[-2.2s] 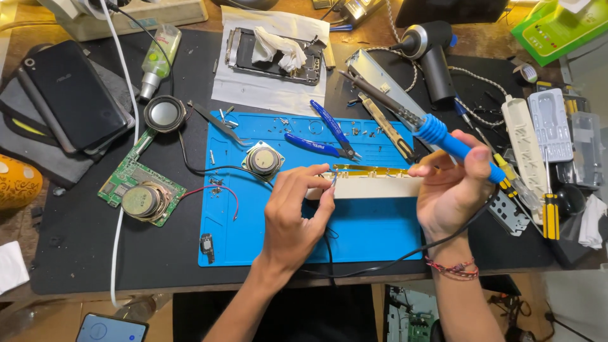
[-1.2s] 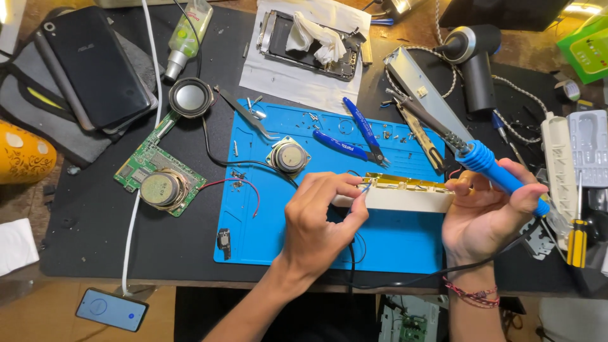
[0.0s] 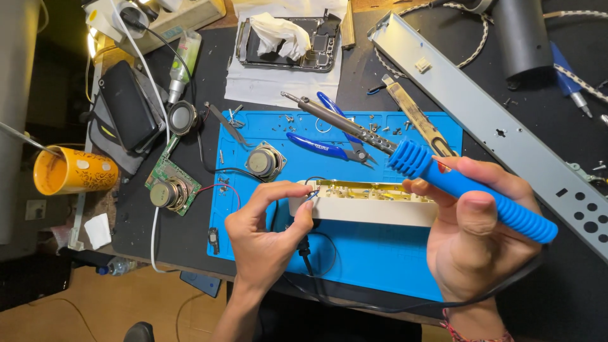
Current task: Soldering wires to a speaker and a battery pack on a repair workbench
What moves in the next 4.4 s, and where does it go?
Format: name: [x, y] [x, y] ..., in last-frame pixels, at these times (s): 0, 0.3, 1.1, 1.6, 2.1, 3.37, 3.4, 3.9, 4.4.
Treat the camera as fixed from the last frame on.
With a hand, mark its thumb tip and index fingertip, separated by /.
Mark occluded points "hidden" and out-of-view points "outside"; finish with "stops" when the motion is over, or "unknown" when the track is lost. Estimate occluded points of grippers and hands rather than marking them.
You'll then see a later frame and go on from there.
blue soldering iron: [414, 160] [421, 157] [427, 163] [419, 170] [427, 180] [425, 174] [425, 175] [424, 180] [428, 182]
open white power strip with brass contacts: [369, 203] [362, 207] [324, 212] [316, 209] [320, 209] [325, 210] stops
left hand: [307, 201]/[306, 190] [302, 201]/[302, 201] [266, 207]/[260, 210] [267, 204]/[254, 209] [270, 206]/[260, 209] [278, 204]/[274, 207] [278, 204]/[274, 207] [279, 209]/[274, 209] [276, 210]/[270, 210]
right hand: [478, 191]/[464, 168] [479, 204]/[476, 168] [490, 194]/[475, 163] [474, 189]/[460, 170] [493, 198]/[478, 177] [510, 190]/[473, 176] [511, 191]/[472, 177] [509, 197]/[470, 181] [507, 201]/[475, 178]

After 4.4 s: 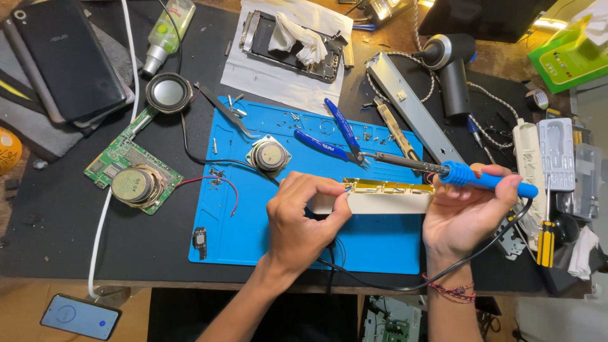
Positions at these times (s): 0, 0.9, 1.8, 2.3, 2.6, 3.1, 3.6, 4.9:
blue soldering iron: [452, 173] [449, 173] [449, 175] [452, 181] [443, 184] [446, 186] [452, 193] [456, 200]
open white power strip with brass contacts: [378, 198] [370, 192] [379, 192] [382, 193] [376, 194] [378, 199] [390, 205] [404, 213]
left hand: [343, 193]/[341, 192] [326, 188]/[323, 187] [343, 187]/[342, 188] [343, 187]/[342, 190] [335, 189]/[335, 190] [339, 191]/[339, 192] [347, 197]/[346, 196] [358, 203]/[361, 200]
right hand: [517, 181]/[487, 170] [509, 178]/[483, 171] [512, 179]/[485, 172] [519, 179]/[489, 181] [504, 177]/[474, 183] [508, 184]/[484, 184] [518, 198]/[491, 196] [520, 200]/[499, 202]

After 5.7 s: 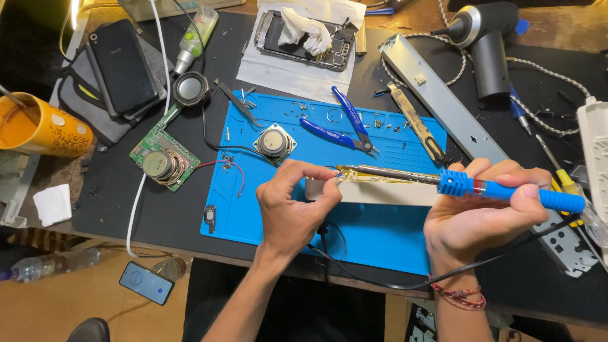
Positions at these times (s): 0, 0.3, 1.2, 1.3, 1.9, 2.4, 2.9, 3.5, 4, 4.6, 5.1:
right hand: [531, 187]/[502, 186] [528, 182]/[503, 180] [519, 183]/[500, 183] [515, 181]/[497, 181] stops

